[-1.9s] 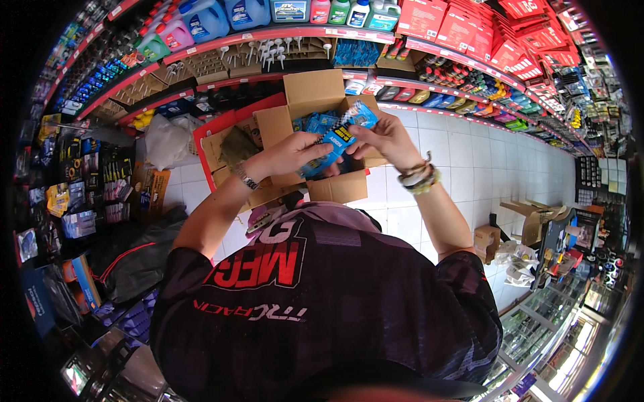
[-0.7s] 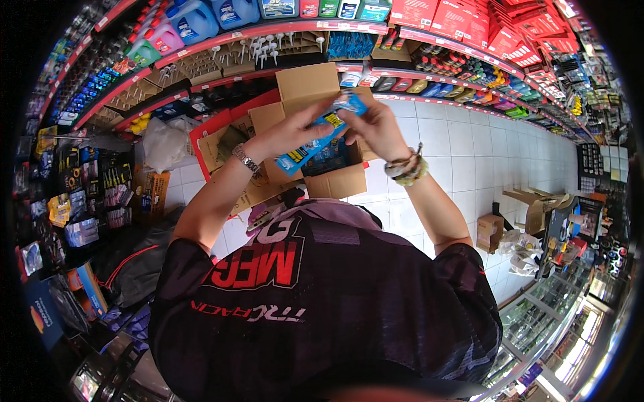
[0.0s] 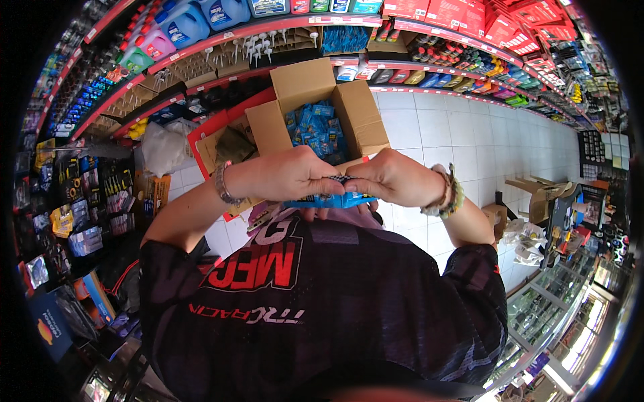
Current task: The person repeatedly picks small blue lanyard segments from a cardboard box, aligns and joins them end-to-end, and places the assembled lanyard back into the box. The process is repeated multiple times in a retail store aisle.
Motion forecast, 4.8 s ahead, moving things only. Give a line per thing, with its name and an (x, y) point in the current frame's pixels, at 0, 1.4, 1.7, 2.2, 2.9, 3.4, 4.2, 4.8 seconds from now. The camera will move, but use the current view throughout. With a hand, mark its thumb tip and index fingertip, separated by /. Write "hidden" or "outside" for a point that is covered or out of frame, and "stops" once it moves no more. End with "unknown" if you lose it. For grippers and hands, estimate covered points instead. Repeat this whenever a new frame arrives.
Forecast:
strip of blue sachets: (330, 199) hidden (309, 140) (357, 92) (362, 158) (266, 165) (339, 179) (336, 208)
left hand: (340, 186)/(329, 198) (282, 206)/(283, 202) (279, 174)/(273, 162) (341, 89)/(344, 45) (343, 137)/(338, 138) (279, 145)/(290, 159) (337, 175)/(331, 176) (335, 194)/(319, 201)
right hand: (351, 186)/(353, 190) (292, 136)/(300, 134) (293, 119)/(302, 120) (341, 78)/(348, 56) (354, 149)/(366, 141) (364, 142)/(361, 138) (365, 170)/(357, 162) (346, 194)/(355, 192)

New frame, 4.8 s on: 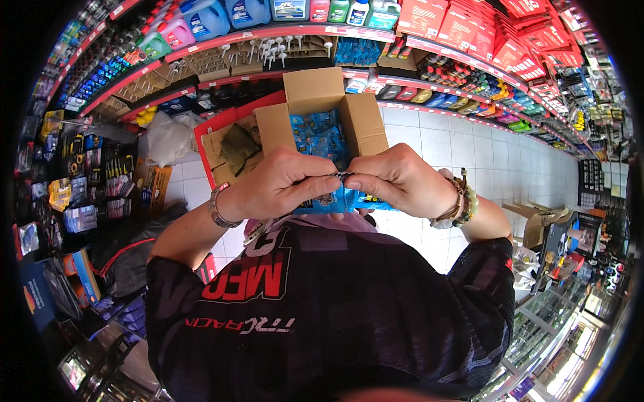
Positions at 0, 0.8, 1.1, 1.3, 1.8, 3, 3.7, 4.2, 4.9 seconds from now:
strip of blue sachets: (337, 200) (326, 110) (340, 143) (333, 172) (271, 142) (293, 176) (337, 151) (321, 187) (311, 159)
left hand: (338, 185)/(321, 193) (317, 119)/(328, 106) (328, 144)/(325, 157) (349, 164)/(336, 175) (268, 110)/(295, 125) (298, 140)/(297, 160) (327, 156)/(325, 164) (330, 164)/(322, 175) (330, 155)/(324, 126)
right hand: (348, 186)/(356, 187) (328, 125)/(329, 104) (392, 142)/(374, 112) (366, 175)/(364, 161) (367, 115)/(361, 114) (367, 156)/(367, 157) (360, 136)/(351, 124) (366, 167)/(368, 174) (330, 143)/(330, 118)

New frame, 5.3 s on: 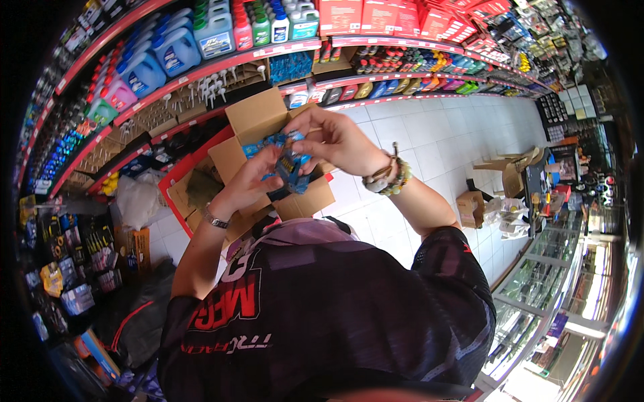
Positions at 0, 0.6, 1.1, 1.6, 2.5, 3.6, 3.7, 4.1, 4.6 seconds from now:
strip of blue sachets: (289, 163) (279, 208) (252, 171) (305, 187) (262, 149) (245, 177) (242, 176) (273, 152) (314, 199)
small blue sachet: hidden hidden hidden hidden hidden (325, 152) (318, 139) hidden hidden
left hand: (290, 180)/(283, 164) (278, 196)/(271, 195) (253, 151)/(258, 140) (285, 184)/(278, 193) (244, 138)/(257, 130) (213, 127)/(225, 149) (194, 120)/(212, 135) (266, 150)/(275, 124) (295, 194)/(285, 200)
right hand: (300, 150)/(294, 137) (297, 205)/(292, 196) (274, 170)/(273, 134) (309, 190)/(306, 179) (264, 170)/(270, 143) (327, 134)/(317, 148) (315, 132)/(310, 132) (267, 170)/(270, 144) (309, 201)/(307, 190)

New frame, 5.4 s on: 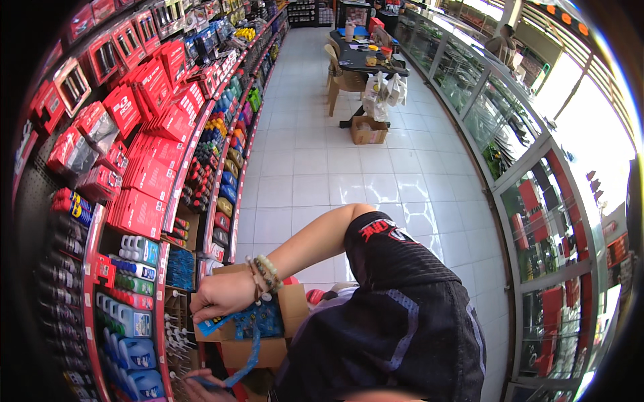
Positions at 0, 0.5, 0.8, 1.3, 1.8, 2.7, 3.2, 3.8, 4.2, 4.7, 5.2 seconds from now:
strip of blue sachets: (240, 372) (211, 340) (247, 337) (248, 340) (227, 355) (243, 325) (254, 331) (231, 345) (221, 324) (257, 330) (237, 356)
left hand: (186, 377)/(200, 369) (210, 353)/(200, 339) (236, 347)/(246, 352) (225, 346)/(242, 350) (186, 372)/(193, 358) (232, 332)/(233, 332) (225, 327)/(229, 328) (165, 351)/(175, 348) (215, 331)/(204, 323) (242, 334)/(251, 343) (189, 355)/(205, 355)
right hand: (204, 325)/(208, 319) (210, 352)/(200, 341) (236, 336)/(235, 332) (231, 349)/(249, 346) (224, 337)/(210, 322) (242, 312)/(237, 317) (237, 332)/(253, 334) (221, 339)/(216, 318) (216, 330)/(209, 319) (247, 339)/(253, 332) (209, 331)/(228, 337)

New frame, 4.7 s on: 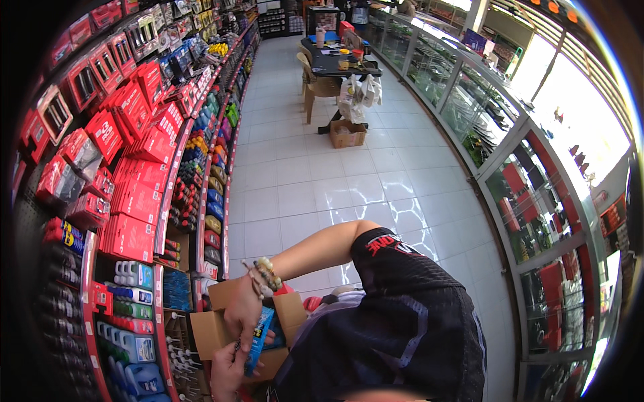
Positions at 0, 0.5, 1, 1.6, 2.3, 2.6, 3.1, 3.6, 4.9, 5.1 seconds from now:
strip of blue sachets: (258, 340) (241, 368) (218, 361) (248, 342) (233, 379) (225, 366) (236, 332) (267, 334) (227, 329) (240, 335)
left hand: (243, 345)/(253, 354) (194, 372)/(210, 371) (205, 367)/(197, 353) (239, 348)/(244, 355) (187, 388)/(199, 384) (193, 387)/(201, 375) (229, 343)/(235, 345) (244, 331)/(245, 332) (226, 335)/(234, 330) (234, 336)/(244, 338)
right hand: (248, 350)/(254, 342) (210, 344)/(230, 349) (237, 367)/(217, 358) (241, 344)/(236, 344) (212, 326)/(228, 332) (233, 355)/(218, 342) (229, 321)/(225, 318) (253, 339)/(266, 334) (208, 310)/(209, 309) (229, 329)/(235, 328)

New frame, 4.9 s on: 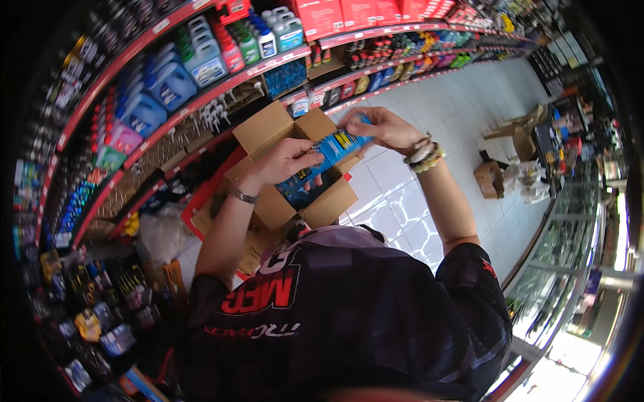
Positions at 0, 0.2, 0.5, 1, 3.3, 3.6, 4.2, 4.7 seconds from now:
strip of blue sachets: (327, 156) (333, 175) (323, 155) (258, 140) (520, 246) (506, 280) (459, 301) (397, 259)
left hand: (320, 157)/(325, 163) (331, 169)/(328, 180) (327, 133)/(328, 156) (237, 110)/(266, 111) (499, 226)/(512, 197) (472, 271)/(473, 265) (430, 267)/(432, 265) (383, 231)/(382, 228)
right hand: (346, 128)/(337, 127) (341, 162)/(335, 166) (341, 142)/(336, 145) (311, 162)/(309, 136) (606, 265)/(606, 247) (579, 282)/(580, 272) (481, 321)/(480, 313) (396, 277)/(391, 271)

